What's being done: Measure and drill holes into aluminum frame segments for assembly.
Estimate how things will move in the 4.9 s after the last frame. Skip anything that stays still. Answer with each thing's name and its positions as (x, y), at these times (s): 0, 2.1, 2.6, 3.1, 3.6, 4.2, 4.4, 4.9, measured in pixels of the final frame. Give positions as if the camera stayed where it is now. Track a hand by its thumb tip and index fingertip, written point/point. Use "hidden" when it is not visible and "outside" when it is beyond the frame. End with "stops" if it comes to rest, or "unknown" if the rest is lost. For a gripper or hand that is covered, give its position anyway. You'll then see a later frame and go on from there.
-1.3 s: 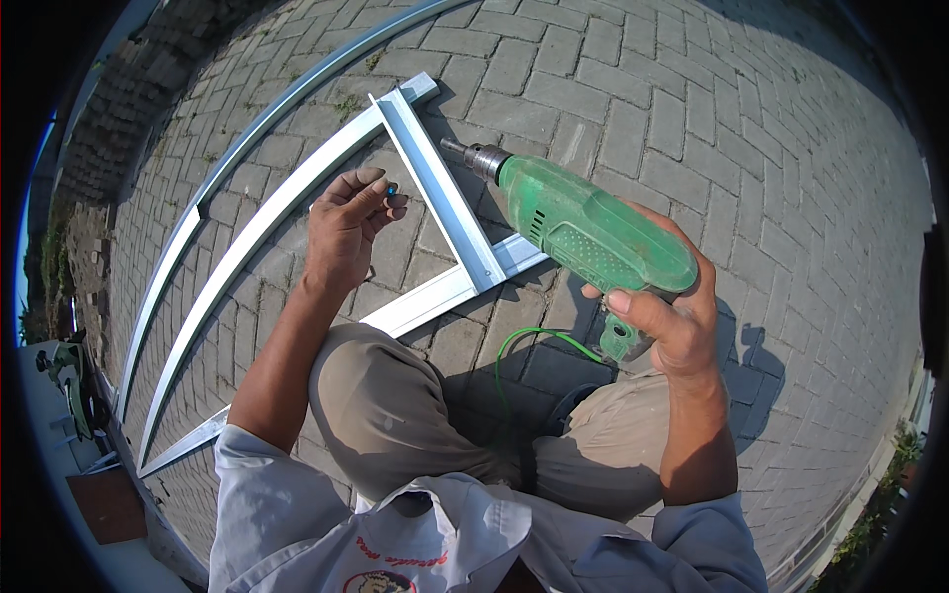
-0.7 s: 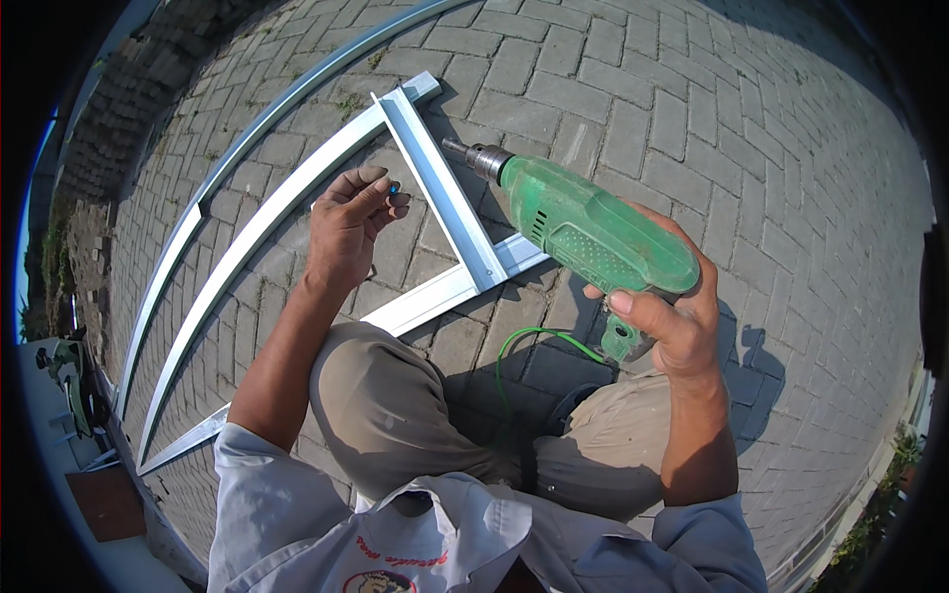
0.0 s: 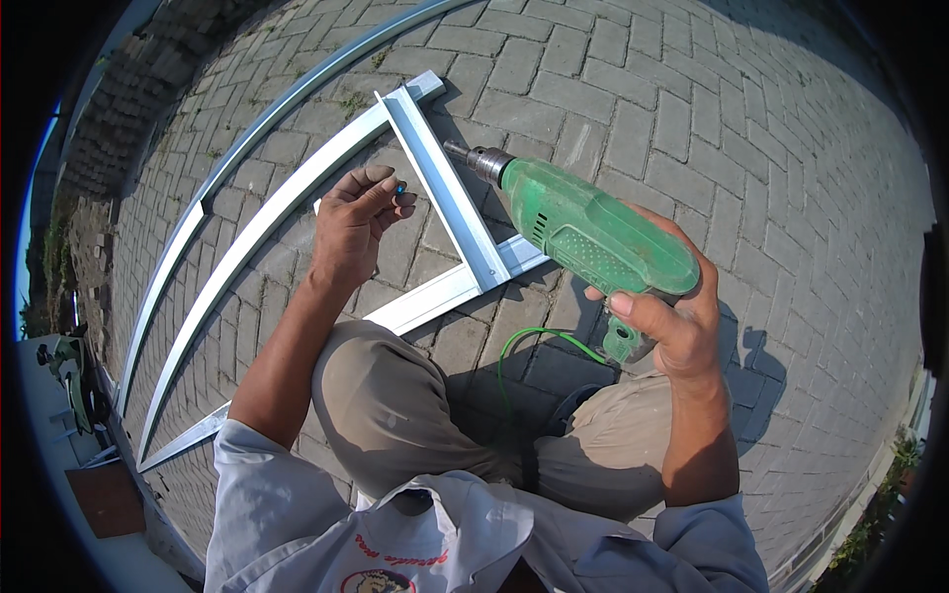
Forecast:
green electric drill: (596, 239) (593, 243) (593, 242) (581, 251) (567, 258) stops
right hand: (625, 305)/(619, 210) (620, 309)/(615, 213) (621, 308)/(616, 212) (624, 318)/(606, 222) (609, 322)/(591, 229) (594, 327)/(582, 239) (598, 325)/(585, 233) (601, 325)/(588, 233)

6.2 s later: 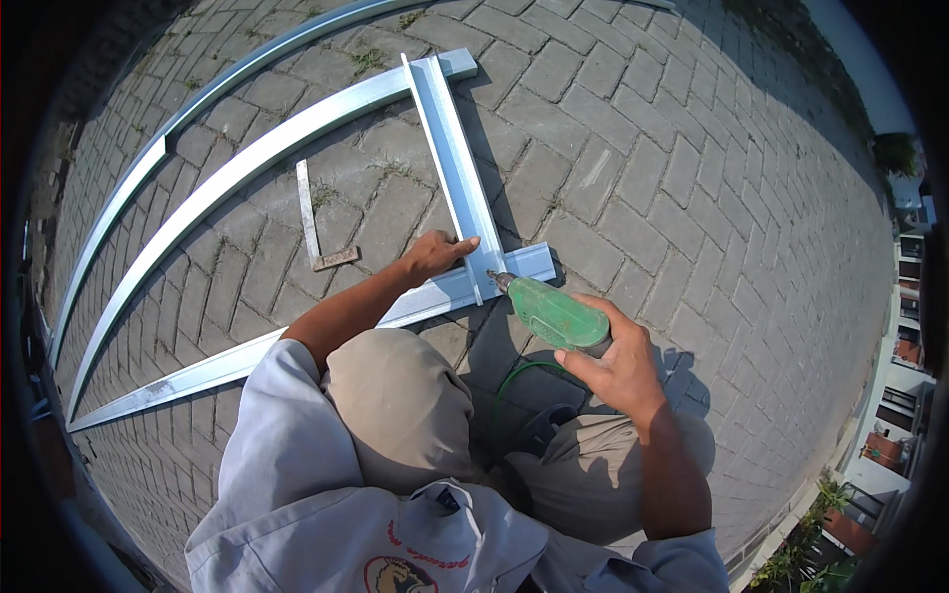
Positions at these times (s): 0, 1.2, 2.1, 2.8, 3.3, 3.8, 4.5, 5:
green electric drill: (556, 314) (529, 295) (496, 316) (482, 319) (485, 318) (490, 307) stops
left hand: (481, 243)/(457, 258) (482, 257)/(458, 269) (506, 199)/(501, 164) unknown
right hand: (562, 353)/(576, 300) (539, 330)/(554, 279) (488, 374)/(510, 301) (459, 373)/(495, 306) (463, 369)/(500, 302) (471, 356)/(506, 293) (477, 355)/(507, 293) (478, 351)/(509, 291)

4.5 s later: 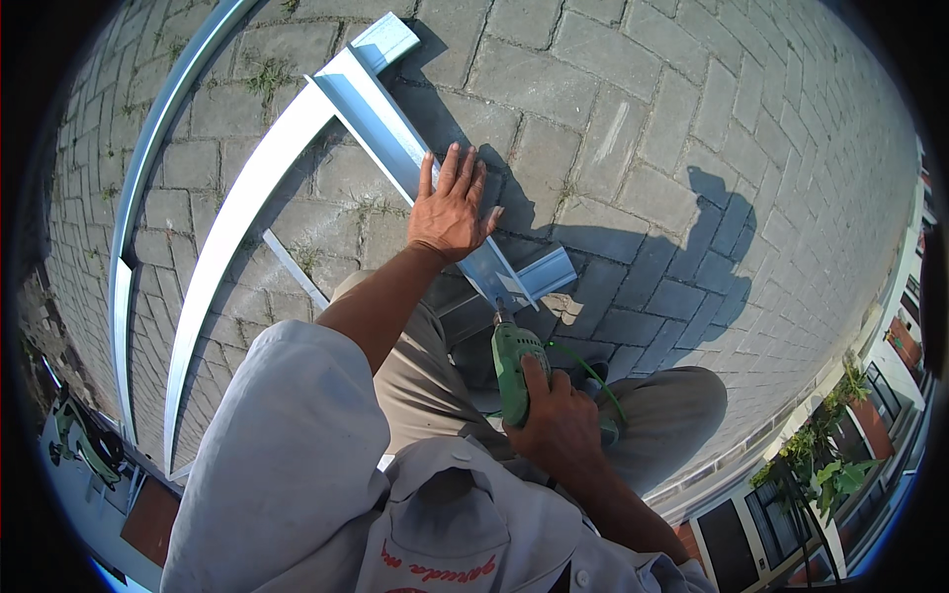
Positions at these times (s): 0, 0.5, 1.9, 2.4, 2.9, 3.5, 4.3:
green electric drill: (519, 371) (520, 367) (521, 361) (518, 359) (610, 367) (670, 342) (684, 367)
right hand: (514, 417)/(531, 357) (514, 414)/(532, 354) (513, 409)/(536, 345) (517, 402)/(525, 343) (602, 401)/(630, 353) (666, 371)/(689, 331) (678, 395)/(705, 355)

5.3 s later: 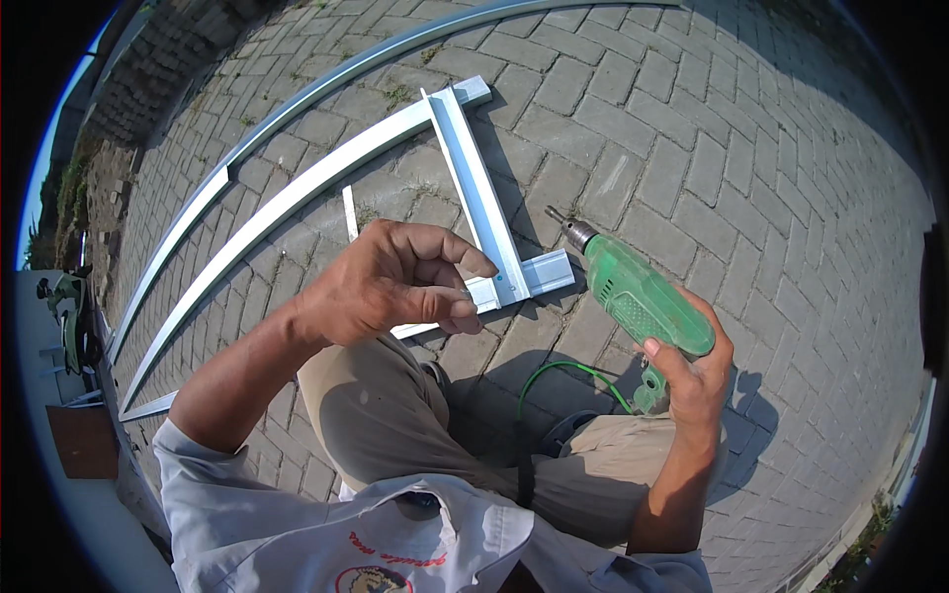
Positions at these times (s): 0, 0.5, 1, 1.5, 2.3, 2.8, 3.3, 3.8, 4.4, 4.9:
green electric drill: (642, 299) (623, 312) (615, 313) (603, 301) (594, 298) (586, 294) (568, 300) (547, 310) (539, 304) (530, 296)
small blue-headed screw: (469, 294) (472, 200) (470, 216) (472, 216) (479, 228) (463, 224) (492, 253) (504, 266) (501, 259) (498, 254)
left hand: (463, 318)/(476, 294) (462, 187)/(474, 195) (470, 201)/(474, 215) (472, 200)/(474, 215) (486, 207)/(495, 224) (470, 205)/(470, 226) (500, 187)/(498, 165) (516, 192)/(513, 177) unknown
right hand: (654, 342)/(670, 290) (650, 368)/(655, 296) (643, 368)/(645, 296) (631, 351)/(630, 286) (619, 342)/(623, 283) (610, 337)/(616, 280) (573, 332)/(593, 289) (543, 341)/(570, 300) (531, 339)/(560, 295) (519, 326)/(551, 284)

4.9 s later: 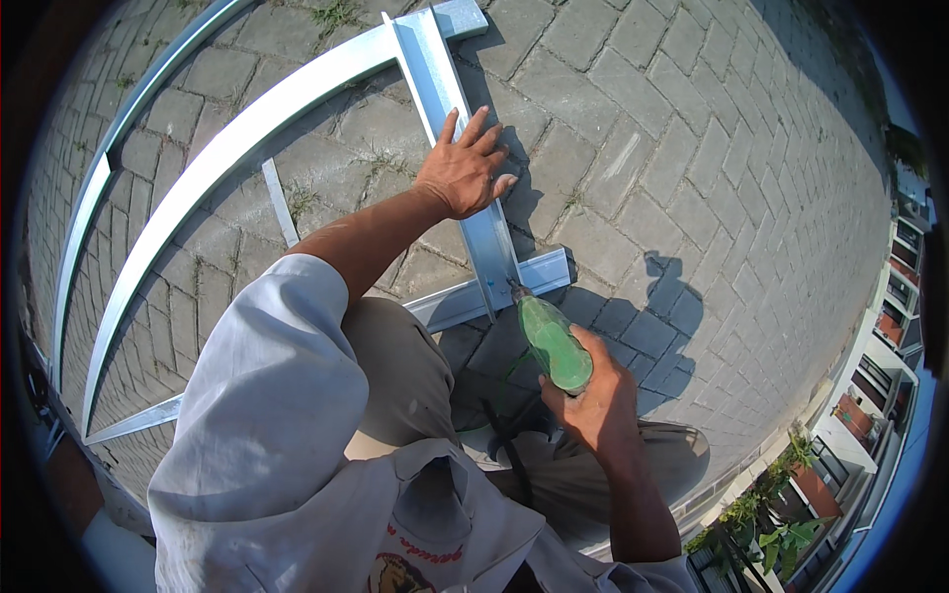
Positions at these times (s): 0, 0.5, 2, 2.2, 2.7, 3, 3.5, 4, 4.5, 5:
green electric drill: (553, 342) (528, 345) (530, 340) (536, 338) (534, 337) (538, 330) (533, 346) (665, 318) (661, 296) (665, 279)
small blue-headed screw: (510, 282) (509, 277) (509, 274) (512, 275) (510, 274) (508, 271) (511, 285) (518, 316) stops
right hand: (545, 380)/(574, 329) (521, 394)/(551, 327) (523, 389)/(556, 323) (531, 382)/(562, 319) (533, 381)/(561, 318) (534, 375)/(558, 313) (542, 392)/(542, 333) (677, 335)/(680, 300) (681, 303)/(668, 289) (685, 287)/(669, 275)

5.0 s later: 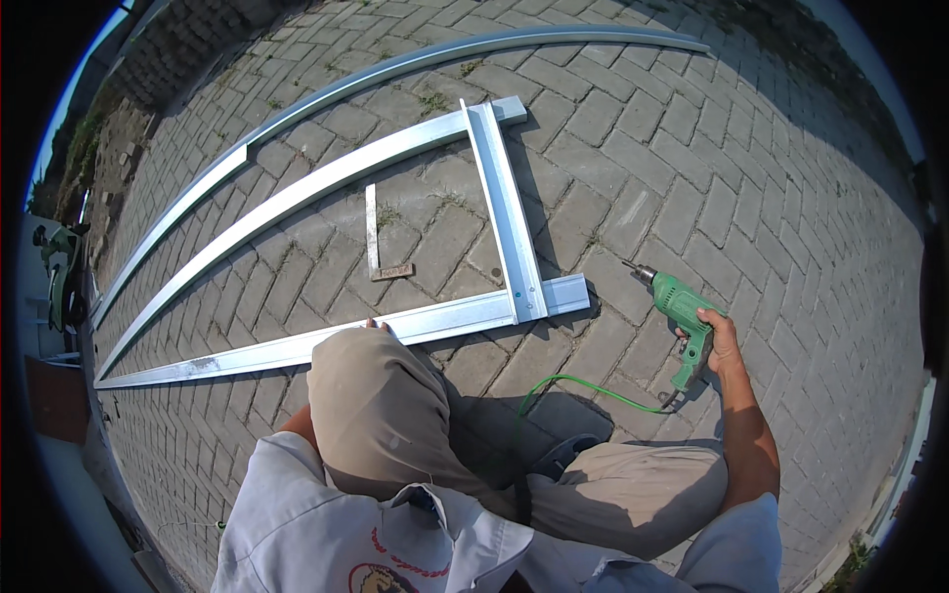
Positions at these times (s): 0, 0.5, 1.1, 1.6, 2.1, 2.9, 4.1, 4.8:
green electric drill: (682, 308) (671, 304) (663, 296) stops
right hand: (701, 310)/(688, 309) (690, 303)/(676, 304) (682, 296)/(668, 297) (679, 291)/(666, 293) (683, 287)/(669, 294) (697, 288)/(713, 275) (628, 260)/(640, 239) (668, 73)/(687, 62)

